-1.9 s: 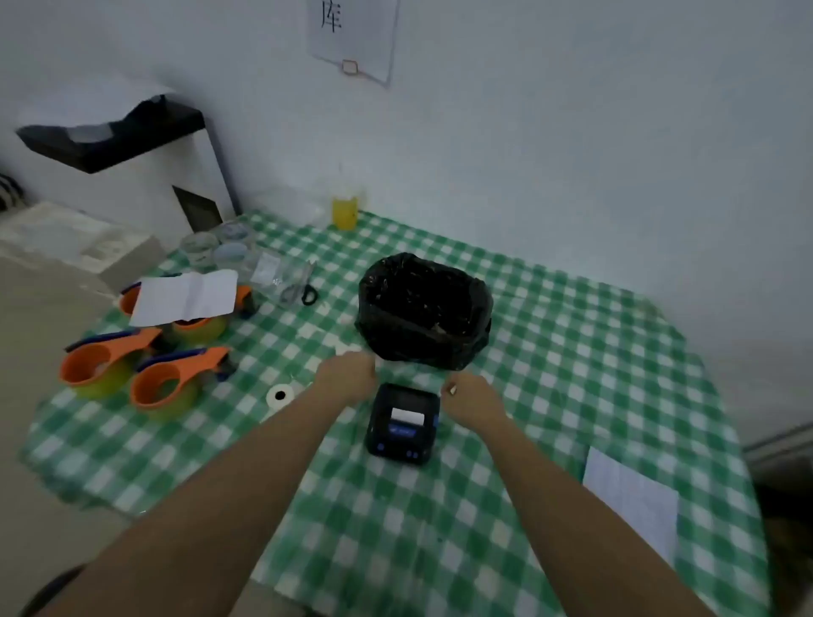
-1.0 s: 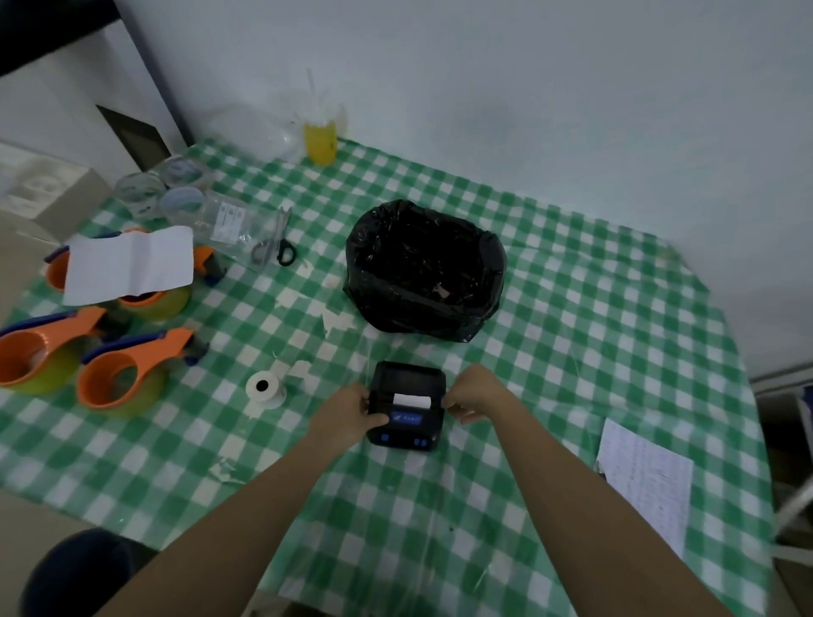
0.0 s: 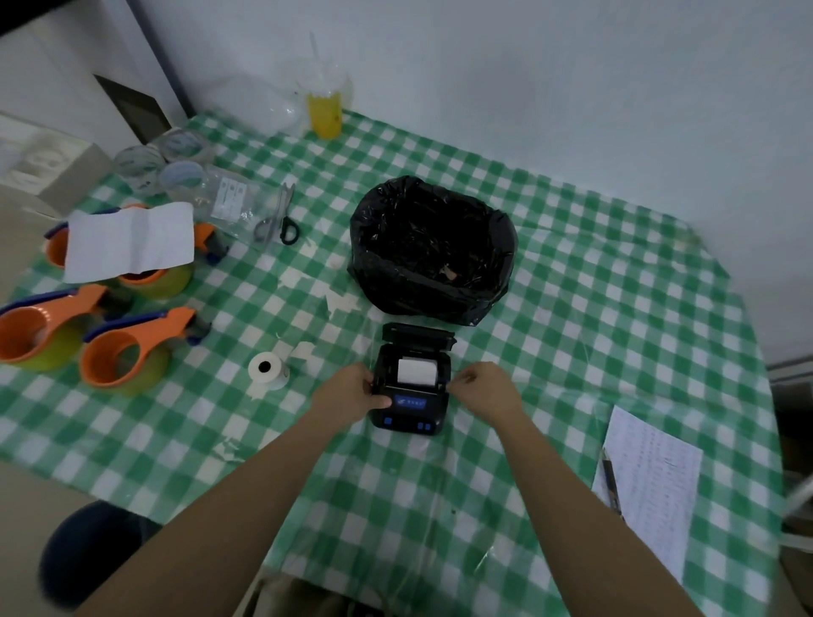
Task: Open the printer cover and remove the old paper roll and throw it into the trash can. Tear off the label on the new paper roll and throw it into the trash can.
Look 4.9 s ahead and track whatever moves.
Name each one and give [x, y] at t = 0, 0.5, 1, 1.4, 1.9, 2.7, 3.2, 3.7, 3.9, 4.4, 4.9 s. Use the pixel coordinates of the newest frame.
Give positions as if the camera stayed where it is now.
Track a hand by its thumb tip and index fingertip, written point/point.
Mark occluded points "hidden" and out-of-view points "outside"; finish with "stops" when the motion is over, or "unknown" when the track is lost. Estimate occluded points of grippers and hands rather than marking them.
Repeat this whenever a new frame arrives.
small used paper roll: [417, 371] [422, 347] [437, 214] [410, 243] stops
full white paper roll: [267, 370] [267, 370] [267, 370] [269, 368] [272, 364] [405, 329] [414, 317] [415, 322] [416, 321] stops
left hand: [391, 399]/[374, 387] [385, 359]/[371, 352] [370, 262]/[373, 262] [298, 342]/[277, 318] [281, 375]/[263, 353] [392, 309]/[400, 287] [411, 301]/[416, 292] [412, 306]/[414, 295] [414, 304]/[415, 293] [414, 299]/[412, 286] [415, 294]/[415, 291]
right hand: [451, 385]/[456, 388] [433, 349]/[440, 357] [452, 217]/[454, 210] [368, 307]/[362, 301] [347, 350]/[338, 351] [421, 326]/[416, 308] [430, 310]/[429, 305] [433, 312]/[429, 314] [436, 310]/[430, 312] [434, 307]/[426, 311] [429, 300]/[425, 292]

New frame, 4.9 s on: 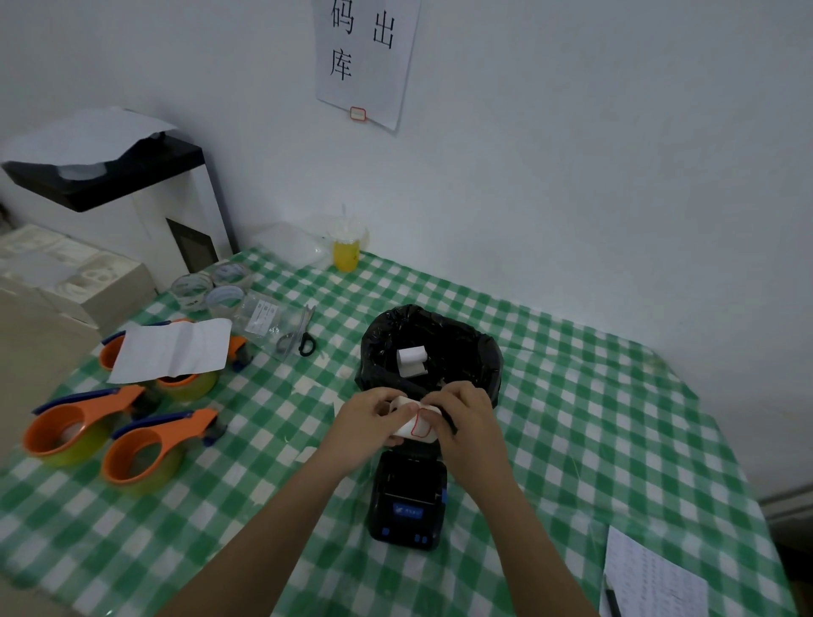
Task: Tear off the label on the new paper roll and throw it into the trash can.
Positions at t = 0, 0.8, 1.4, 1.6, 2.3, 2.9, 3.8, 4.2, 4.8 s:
full white paper roll: [415, 420] [419, 419] [421, 418] [422, 417] [417, 412] [421, 407] [428, 414] [426, 407] [421, 401]
red-bordered sticker label: [422, 425] [425, 423] [425, 422] [424, 420] [422, 419] [426, 416] [434, 398] [435, 393] [430, 384]
left hand: [416, 402]/[416, 399] [418, 401]/[421, 400] [415, 397]/[417, 400] [415, 396]/[418, 399] [411, 392]/[413, 394] [414, 391]/[417, 391] [420, 368]/[433, 390] [422, 369]/[434, 386] [416, 360]/[430, 378]
right hand: [427, 407]/[424, 401] [428, 410]/[429, 407] [438, 413]/[435, 414] [438, 417]/[436, 416] [441, 418]/[438, 416] [448, 412]/[443, 410] [443, 389]/[440, 393] [445, 386]/[442, 390] [445, 382]/[449, 370]

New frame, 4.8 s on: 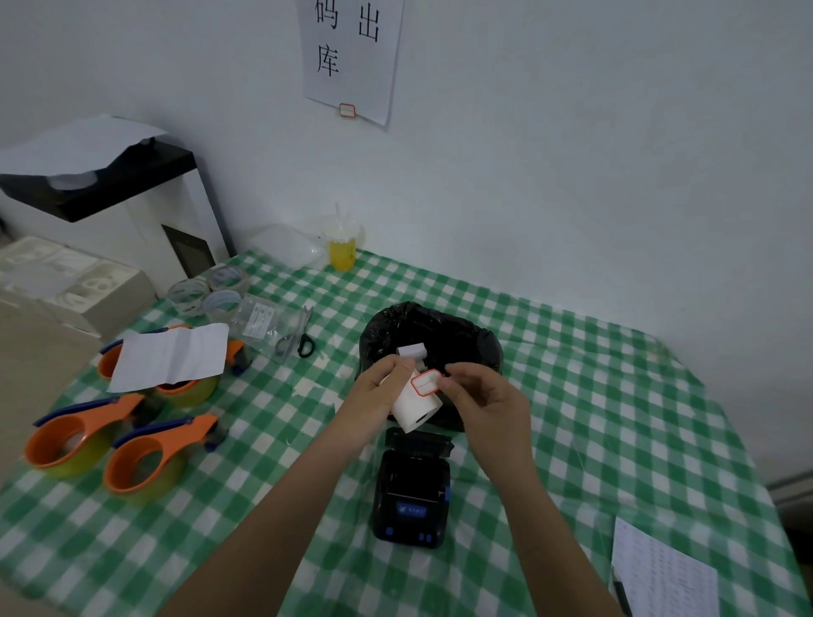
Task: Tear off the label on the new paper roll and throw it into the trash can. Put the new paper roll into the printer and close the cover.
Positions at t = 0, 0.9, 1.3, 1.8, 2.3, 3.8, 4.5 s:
full white paper roll: [414, 402] [412, 402] [414, 397] [398, 392] [396, 388] [415, 430] [422, 441]
red-bordered sticker label: [426, 383] [422, 388] [425, 386] [457, 358] hidden [444, 382] [444, 382]
left hand: [411, 359]/[426, 377] [409, 365]/[420, 382] [412, 361]/[422, 377] [393, 358]/[403, 367] [393, 355]/[396, 375] [415, 420]/[415, 424] [419, 426]/[418, 432]
right hand: [441, 380]/[445, 368] [443, 385]/[441, 387] [448, 384]/[447, 385] [475, 362]/[468, 354] [446, 353]/[452, 357] [426, 470]/[429, 443] [427, 460]/[428, 420]

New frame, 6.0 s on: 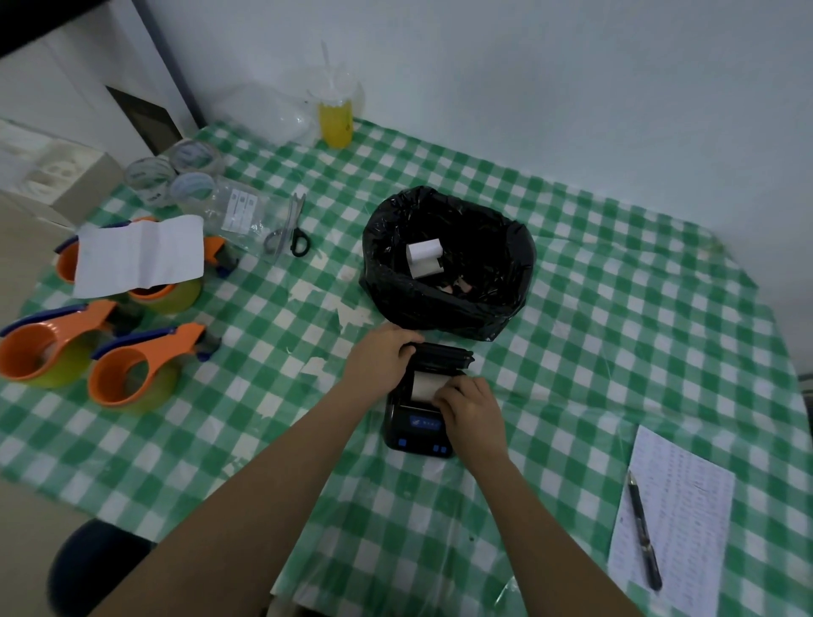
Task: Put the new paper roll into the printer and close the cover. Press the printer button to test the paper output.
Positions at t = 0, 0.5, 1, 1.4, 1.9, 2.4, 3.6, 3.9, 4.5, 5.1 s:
full white paper roll: [431, 387] [431, 393] [431, 400] stops
left hand: [410, 344]/[421, 336] [399, 399]/[409, 377] [407, 418]/[414, 378] [407, 418]/[415, 377] [409, 418]/[415, 376] [406, 418]/[414, 381] [400, 441]/[387, 384] stops
right hand: [441, 398]/[439, 404] [444, 408]/[444, 410] [446, 422]/[447, 407] [444, 406]/[444, 409] [465, 422]/[449, 399] [460, 418]/[444, 394] [455, 437]/[468, 415] stops

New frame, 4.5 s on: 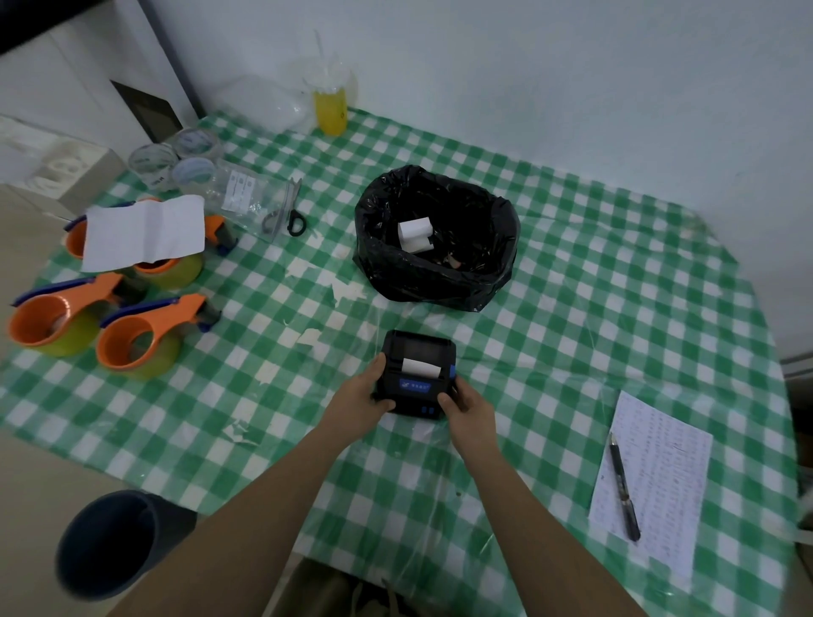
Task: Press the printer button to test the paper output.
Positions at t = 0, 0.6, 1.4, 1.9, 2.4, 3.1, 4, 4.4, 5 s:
right hand: [442, 399]/[455, 380] [443, 400]/[454, 380] [443, 400]/[455, 380] [443, 399]/[456, 380] [443, 398]/[455, 379] [440, 406]/[453, 389] [435, 407]/[447, 394] stops

